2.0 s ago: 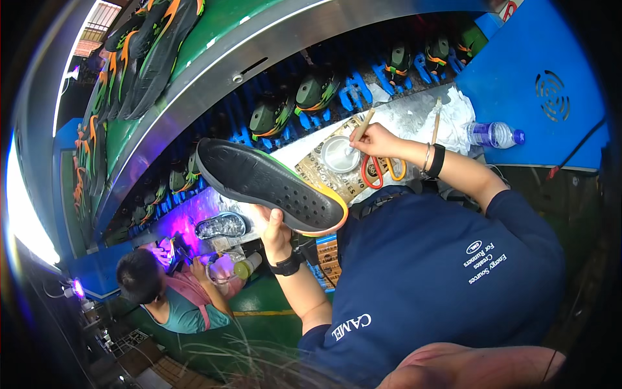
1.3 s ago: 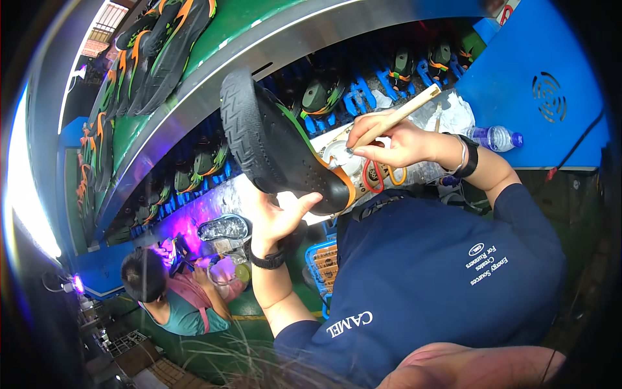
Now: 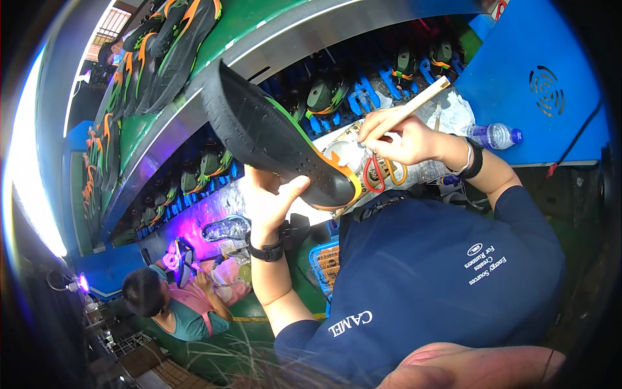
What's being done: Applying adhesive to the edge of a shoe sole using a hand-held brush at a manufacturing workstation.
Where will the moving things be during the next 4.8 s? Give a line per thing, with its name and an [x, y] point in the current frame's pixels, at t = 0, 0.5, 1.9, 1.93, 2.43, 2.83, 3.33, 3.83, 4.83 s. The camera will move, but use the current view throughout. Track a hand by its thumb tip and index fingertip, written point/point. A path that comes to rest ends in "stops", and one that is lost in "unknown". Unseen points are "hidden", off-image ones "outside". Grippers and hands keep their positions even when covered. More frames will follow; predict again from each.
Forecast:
wooden-handled adhesive brush: [400, 115] [397, 120] [569, 175] [566, 170] [532, 141] [499, 110] [434, 151] [390, 177] [369, 138]
black sole with orange and green trim: [277, 141] [298, 146] hidden hidden hidden hidden hidden hidden hidden
black sole with orange and green trim: [185, 56] [185, 56] [185, 56] [185, 56] [187, 50] [160, 78] [310, 187] [305, 199] [269, 202]
left hand: [307, 181]/[266, 139] [319, 180]/[284, 133] outside outside [161, 91]/[148, 110] [115, 151]/[101, 140] [220, 205]/[202, 186] [317, 229]/[278, 177] [277, 229]/[261, 203]
right hand: [371, 146]/[366, 143] [367, 149]/[368, 148] [564, 178]/[565, 159] [561, 172]/[561, 155] [521, 140]/[518, 128] [485, 105]/[477, 85] [414, 167]/[406, 129] [373, 181]/[363, 163] [360, 151]/[360, 148]

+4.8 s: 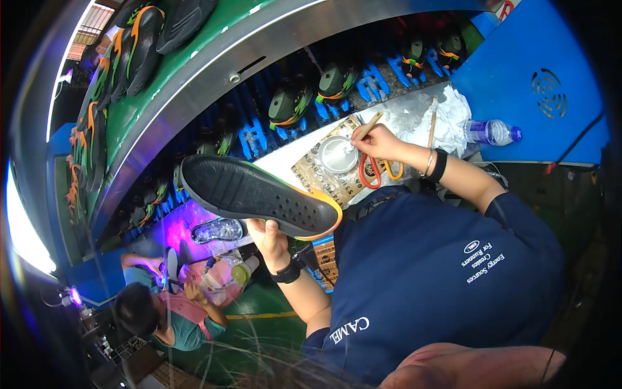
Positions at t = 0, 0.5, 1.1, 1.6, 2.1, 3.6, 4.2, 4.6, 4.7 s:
wooden-handled adhesive brush: [364, 131] [396, 127] [405, 129] [407, 112] [407, 117] [513, 137] [559, 162] [545, 140] [541, 138]
black sole with orange and green trim: [260, 196] [265, 149] [248, 176] [253, 159] [276, 138] [366, 84] outside stops
black sole with orange and green trim: [187, 22] [187, 22] [187, 22] [187, 22] [187, 22] [187, 22] [187, 22] outside outside
left hand: [269, 224]/[253, 197] [301, 198]/[264, 160] [310, 205]/[278, 178] [304, 201]/[262, 165] [294, 178]/[264, 139] [342, 114]/[326, 71] outside [217, 16]/[164, 42] [214, 14]/[177, 39]
right hand: [354, 144]/[355, 142] [369, 164]/[363, 158] [374, 164]/[369, 161] [376, 142]/[370, 135] [372, 150]/[369, 148] [481, 143]/[482, 139] [553, 157]/[550, 147] [537, 140]/[535, 128] [531, 134]/[528, 123]

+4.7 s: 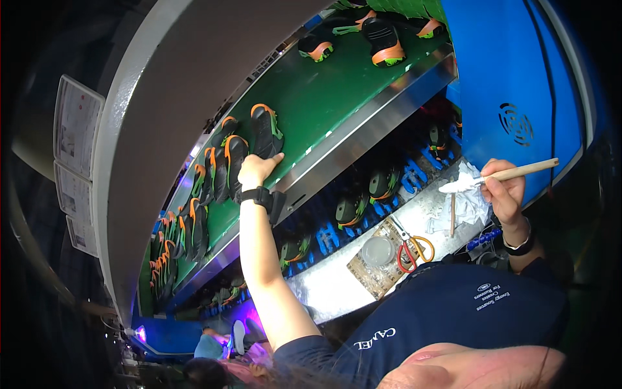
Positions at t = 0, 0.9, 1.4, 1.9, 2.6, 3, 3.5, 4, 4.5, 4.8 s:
wooden-handled adhesive brush: [501, 176] [390, 169] [381, 211] [393, 228] [375, 220] [376, 220] [378, 211] [372, 210] [392, 243] [410, 219]
black sole with orange and green trim: [265, 133] [378, 235] [336, 314] [344, 310] [360, 305] [356, 303] [355, 291] [347, 286] [337, 278] [327, 264]
left hand: [279, 154]/[257, 168] [326, 295]/[324, 251] [301, 296]/[327, 282] [311, 293]/[331, 279] [330, 275]/[354, 271] [327, 275]/[349, 270] [326, 267]/[340, 259] [323, 261]/[333, 252] [319, 256]/[318, 241] [300, 245]/[305, 226]
right hand: [490, 179]/[485, 172] [370, 177]/[365, 162] [369, 232]/[370, 233] [388, 239]/[389, 238] [360, 239]/[355, 237] [363, 240]/[359, 237] [363, 235]/[362, 234] [355, 235]/[354, 234] [375, 266]/[373, 265] [392, 239]/[388, 238]

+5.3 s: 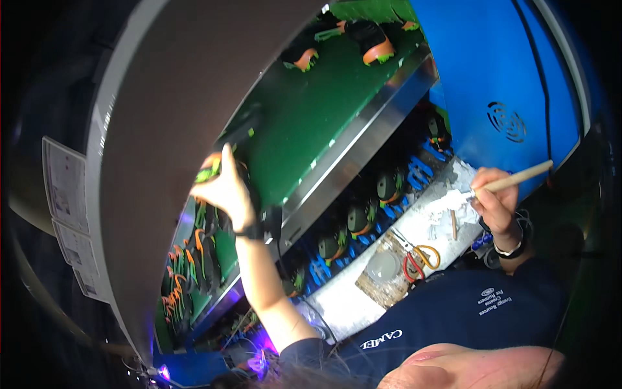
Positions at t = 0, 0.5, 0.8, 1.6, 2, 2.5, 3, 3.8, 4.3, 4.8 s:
wooden-handled adhesive brush: [496, 186] [484, 173] [473, 181] [394, 237] [387, 253] [383, 239] [383, 236] [393, 228] [388, 234] [383, 212]
black sole with orange and green trim: [224, 151] [271, 83] [271, 83] hidden hidden hidden hidden hidden hidden hidden
black sole with orange and green trim: [236, 189] [236, 189] [237, 190] [358, 304] [366, 307] [316, 277] [313, 262] [308, 257] [321, 256] [339, 264]
left hand: [229, 150]/[206, 153] [261, 202]/[240, 207] [256, 208]/[229, 222] [309, 310]/[311, 290] [360, 324]/[354, 303] [333, 301]/[309, 284] [335, 296]/[308, 273] [331, 287]/[309, 266] [336, 280]/[311, 253] [347, 286]/[328, 255]
right hand: [480, 193]/[476, 186] [476, 178]/[471, 174] [464, 188]/[458, 184] [388, 252]/[388, 250] [385, 260]/[385, 257] [374, 266]/[372, 264] [371, 262]/[366, 260] [379, 253]/[374, 250] [371, 256]/[370, 256] [360, 229]/[357, 230]

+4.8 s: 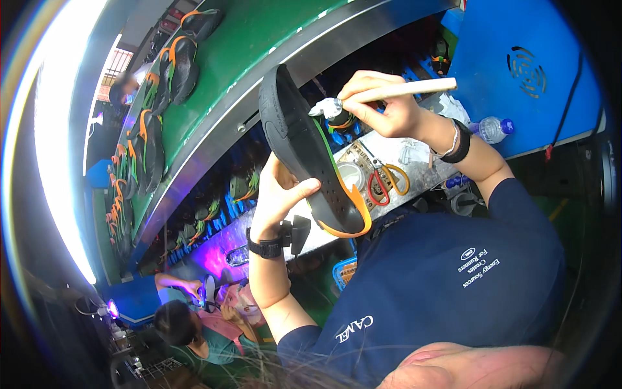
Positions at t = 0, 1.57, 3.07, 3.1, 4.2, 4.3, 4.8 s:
wooden-handled adhesive brush: [387, 93] [502, 124] [366, 157] [367, 156] [366, 162] [366, 163] [366, 140]
black sole with orange and green trim: [200, 23] hidden hidden hidden hidden hidden [323, 240]
left hand: [319, 184]/[299, 139] [190, 34]/[182, 32] unknown
right hand: [352, 108]/[348, 108] [487, 120]/[486, 113] [360, 166]/[361, 164] [361, 165]/[361, 162] [351, 187]/[349, 186] [350, 188]/[349, 188] [347, 164]/[347, 164]

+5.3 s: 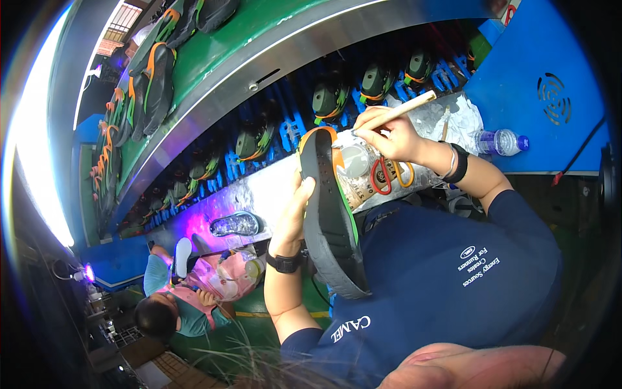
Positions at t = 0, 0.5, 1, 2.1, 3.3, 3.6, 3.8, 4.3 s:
wooden-handled adhesive brush: [387, 117] [403, 148] [410, 144] [543, 166] [519, 138] [436, 120] [383, 141] [369, 143]
black sole with orange and green trim: [332, 214] [325, 195] [337, 192] outside outside outside hidden hidden
black sole with orange and green trim: [217, 13] [217, 13] [217, 13] [217, 13] [185, 46] [247, 155] [311, 198] [306, 196]
left hand: [310, 181]/[317, 164] [307, 164]/[304, 142] [318, 159]/[306, 133] outside [172, 21]/[125, 25] [231, 159]/[220, 91] [295, 212]/[292, 172] [309, 220]/[294, 192]
right hand: [362, 137]/[362, 139] [375, 177]/[373, 176] [381, 168]/[381, 170] [531, 163]/[528, 153] [495, 135]/[492, 126] [413, 132]/[412, 129] [373, 149]/[373, 147] [363, 154]/[364, 151]

